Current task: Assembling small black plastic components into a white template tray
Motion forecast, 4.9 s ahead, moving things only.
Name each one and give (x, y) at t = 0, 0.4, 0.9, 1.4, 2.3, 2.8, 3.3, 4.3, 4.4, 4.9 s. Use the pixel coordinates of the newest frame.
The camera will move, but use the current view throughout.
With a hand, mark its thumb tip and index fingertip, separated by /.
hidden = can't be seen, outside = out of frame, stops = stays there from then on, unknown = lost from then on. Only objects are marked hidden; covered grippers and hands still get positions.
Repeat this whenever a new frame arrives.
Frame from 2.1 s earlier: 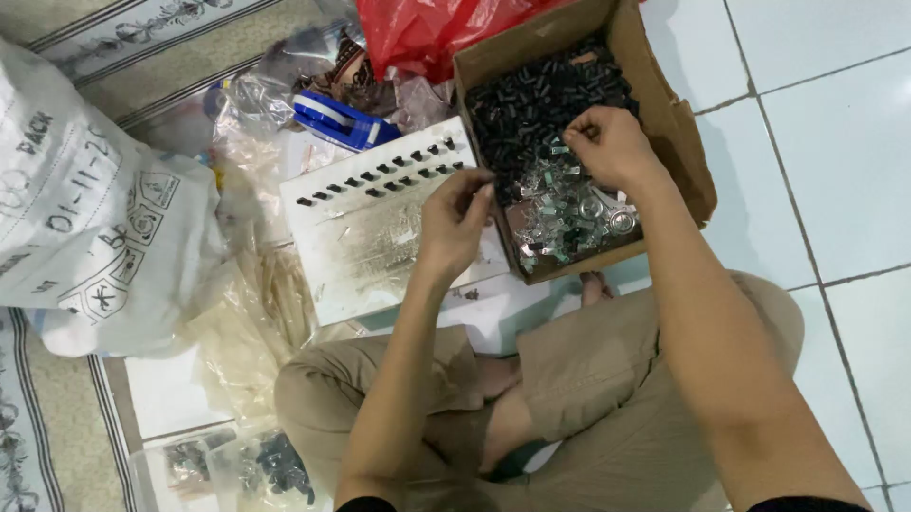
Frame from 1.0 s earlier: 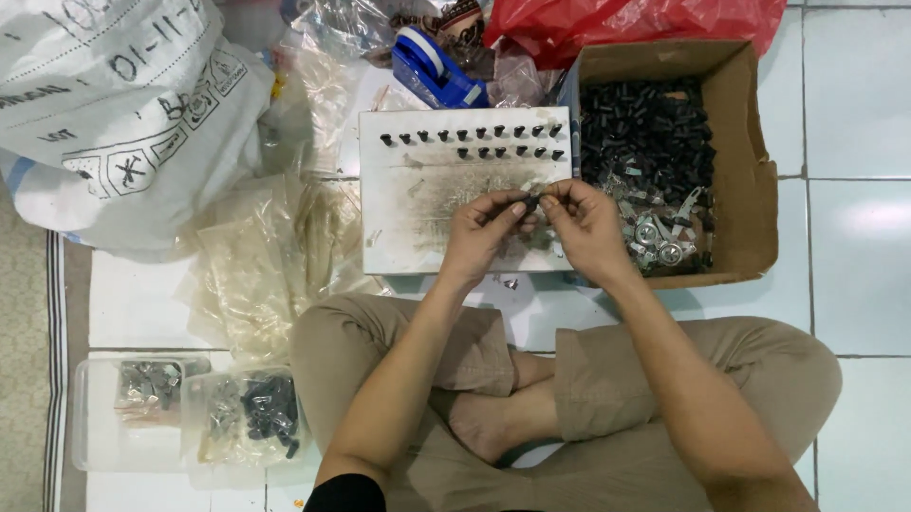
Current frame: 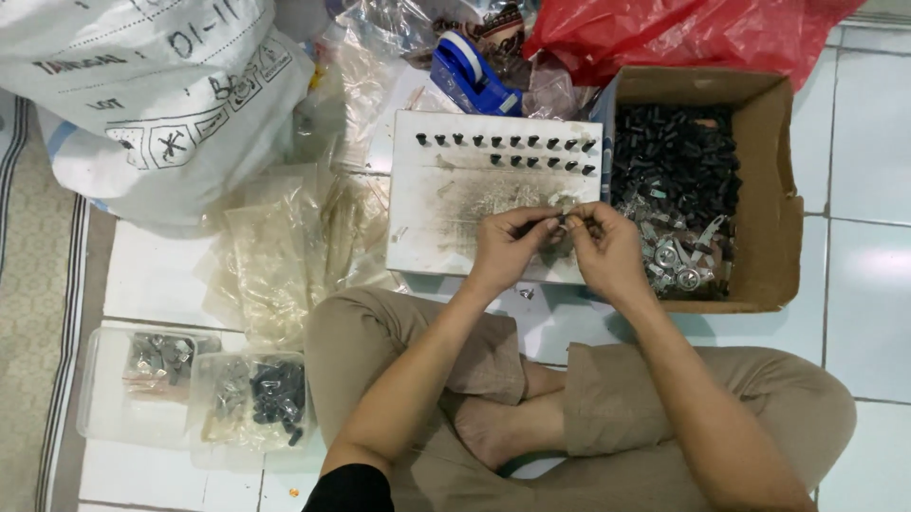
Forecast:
small black plastic component: (562, 218) (551, 202) (477, 156) (476, 158) (491, 161) stops
left hand: (560, 223)/(562, 210) (544, 206)/(546, 192) (481, 198)/(463, 161) (481, 196)/(465, 159) (499, 194)/(479, 173) (596, 248)/(608, 237) (664, 210)/(677, 204) (655, 211)/(654, 208) (653, 214)/(653, 209) (670, 205)/(669, 200)
right hand: (572, 221)/(567, 217) (557, 211)/(559, 201) (487, 157)/(486, 149) (484, 160)/(483, 155) (626, 171)/(631, 154) (720, 253)/(725, 244) (714, 227)/(707, 219) (691, 211)/(678, 220) (683, 213)/(675, 220) (703, 198)/(698, 202)

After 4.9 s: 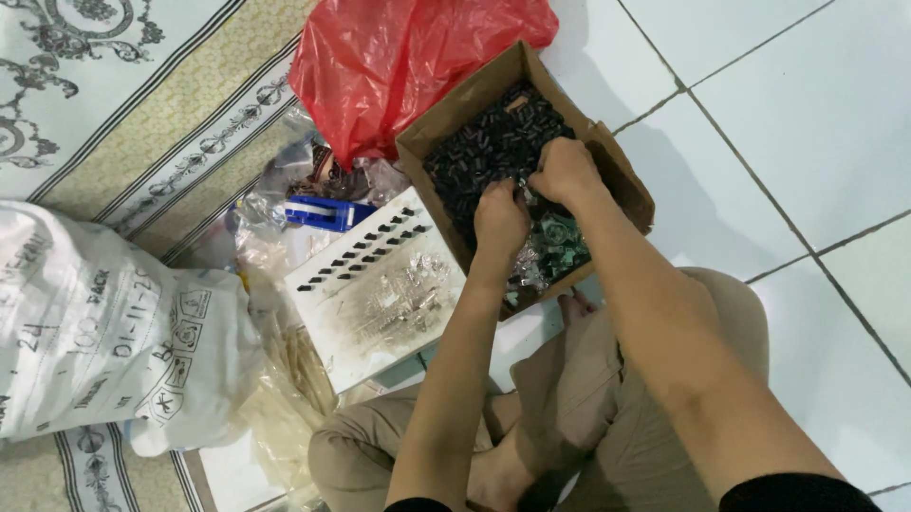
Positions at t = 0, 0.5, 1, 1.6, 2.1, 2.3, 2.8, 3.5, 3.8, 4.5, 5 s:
small black plastic component: hidden hidden (487, 195) (398, 272) (390, 280) (383, 286) (386, 290) (372, 283) (340, 287) (334, 284) (334, 282)
left hand: (518, 198)/(517, 193) (427, 290)/(427, 277) (387, 303)/(385, 290) (389, 289)/(383, 276) (391, 290)/(387, 279) (382, 291)/(378, 281) (391, 292)/(384, 283) (375, 287)/(366, 278) (341, 310)/(328, 293) (342, 319)/(324, 294) (348, 316)/(327, 289)
right hand: (539, 174)/(543, 176) (517, 171)/(519, 167) (483, 193)/(483, 176) (403, 271)/(398, 260) (393, 282)/(388, 275) (387, 288)/(380, 283) (390, 292)/(382, 292) (376, 295)/(368, 281) (348, 281)/(340, 278) (341, 283)/(334, 280) (341, 284)/(335, 278)

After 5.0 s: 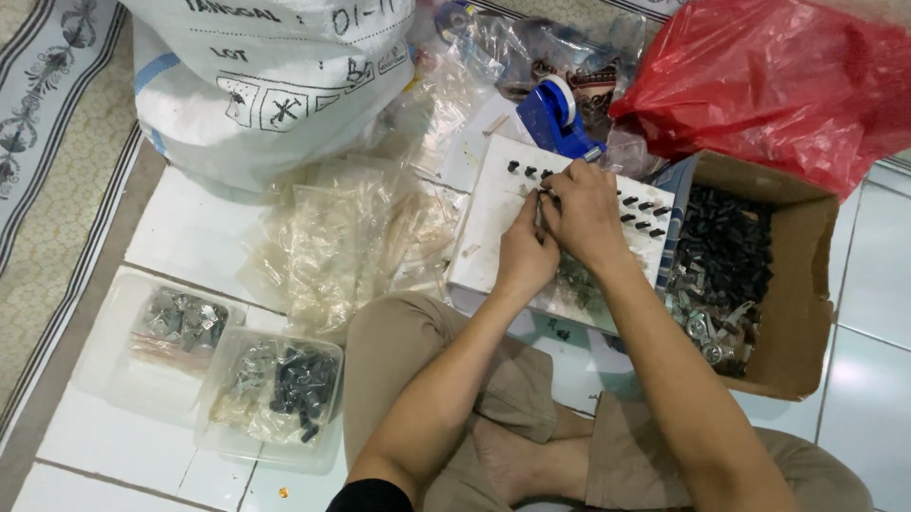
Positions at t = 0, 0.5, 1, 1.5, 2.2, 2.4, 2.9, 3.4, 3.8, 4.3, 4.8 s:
left hand: (543, 234)/(534, 190) (553, 242)/(528, 194) (594, 288)/(597, 254) (713, 291)/(716, 278) (719, 250)/(715, 251) (724, 253)/(719, 248) (720, 248)/(727, 251) (714, 237)/(728, 236) (722, 242)/(716, 240) (703, 255)/(703, 259) (723, 270)/(727, 260)
right hand: (545, 198)/(548, 189) (570, 217)/(579, 207) (712, 320)/(715, 315) (714, 306)/(723, 296) (738, 305)/(724, 287) (731, 307)/(720, 291) (704, 301)/(692, 293) (713, 298)/(702, 296) (721, 303)/(709, 294) (698, 303)/(691, 304) (717, 300)/(710, 293)

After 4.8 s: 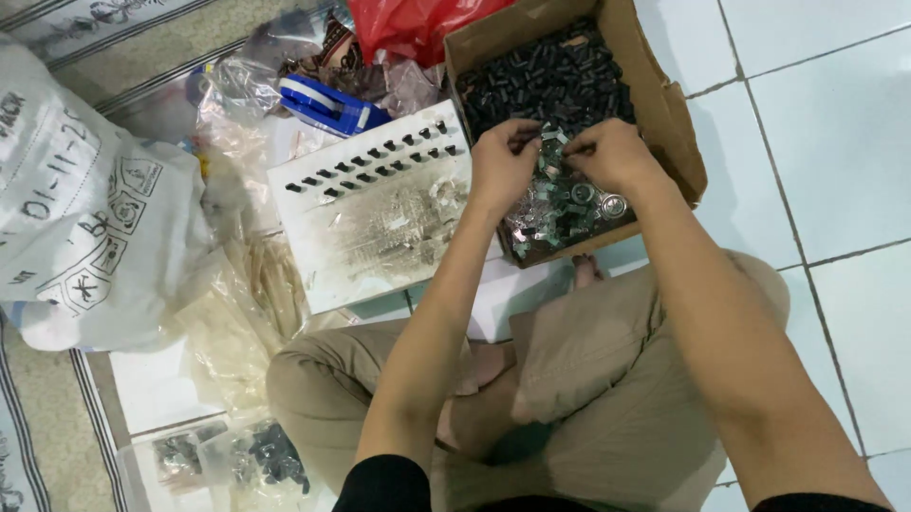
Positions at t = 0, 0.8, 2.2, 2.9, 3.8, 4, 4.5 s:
small black plastic component: hidden (448, 211) (444, 223) (364, 198) (328, 192) (329, 195) hidden
left hand: (537, 139)/(538, 124) (419, 222)/(422, 209) (442, 228)/(439, 216) (341, 234)/(325, 208) (336, 241)/(316, 207) (337, 239)/(317, 206) (355, 223)/(354, 225)
right hand: (573, 160)/(566, 156) (454, 214)/(448, 198) (453, 229)/(446, 222) (375, 197)/(367, 189) (337, 197)/(329, 193) (336, 200)/(327, 192) (454, 147)/(462, 133)

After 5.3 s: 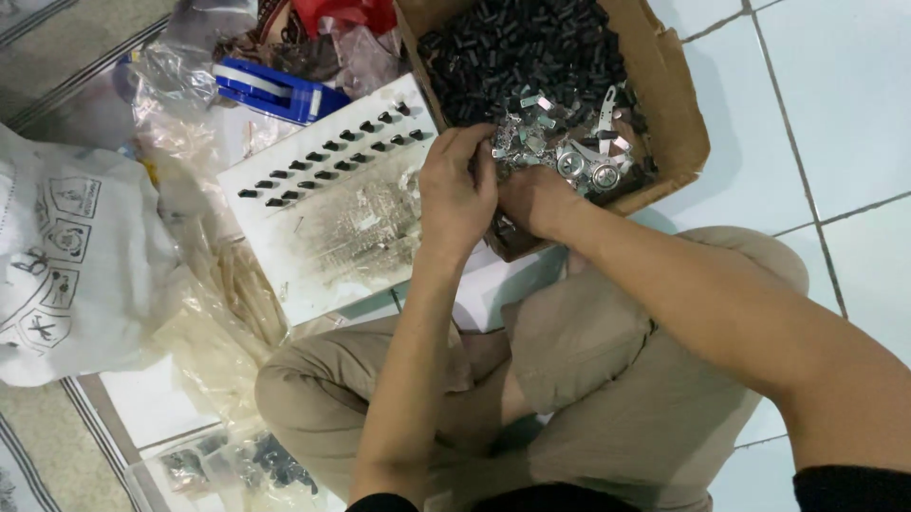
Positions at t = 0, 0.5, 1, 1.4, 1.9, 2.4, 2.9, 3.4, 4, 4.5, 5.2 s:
small black plastic component: hidden hidden hidden hidden hidden hidden hidden hidden hidden (526, 97) (399, 225)
left hand: (485, 145)/(495, 131) (549, 109)/(553, 71) (509, 103)/(509, 76) (499, 112)/(506, 89) (498, 112)/(504, 91) (496, 111)/(503, 89) (499, 112)/(504, 92) (500, 112)/(506, 92) (499, 114)/(503, 94) (501, 112)/(504, 93) (377, 233)/(378, 217)
right hand: (511, 204)/(509, 209) (555, 95)/(554, 80) (567, 107)/(564, 96) (541, 129)/(526, 113) (554, 113)/(539, 106) (527, 103)/(532, 103) (538, 111)/(523, 117) (531, 107)/(526, 121) (523, 100)/(519, 98) (528, 100)/(531, 92) (426, 208)/(420, 201)

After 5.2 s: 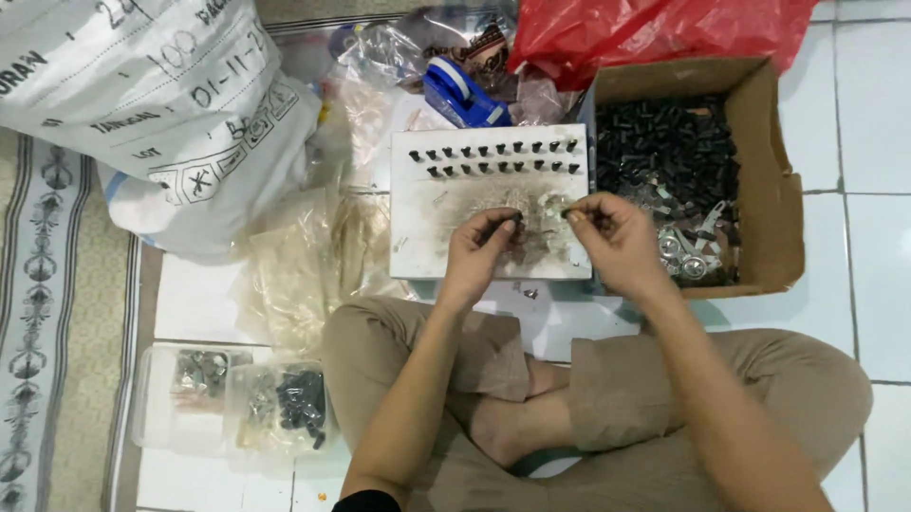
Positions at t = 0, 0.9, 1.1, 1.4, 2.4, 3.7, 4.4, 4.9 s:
small black plastic component: (567, 213) (541, 218) (544, 221) (542, 219) (424, 176) (415, 187) stops
left hand: (512, 224)/(516, 213) (535, 221)/(534, 210) (539, 225)/(541, 214) (537, 222)/(538, 212) (416, 218)/(399, 182) (585, 241)/(594, 226) (671, 199)/(690, 185) (667, 192)/(661, 186)
right hand: (572, 217)/(568, 210) (550, 217)/(546, 216) (551, 224)/(549, 221) (551, 224)/(546, 223) (430, 179)/(428, 172) (701, 245)/(713, 240) (704, 213)/(696, 195) (699, 200)/(691, 189)

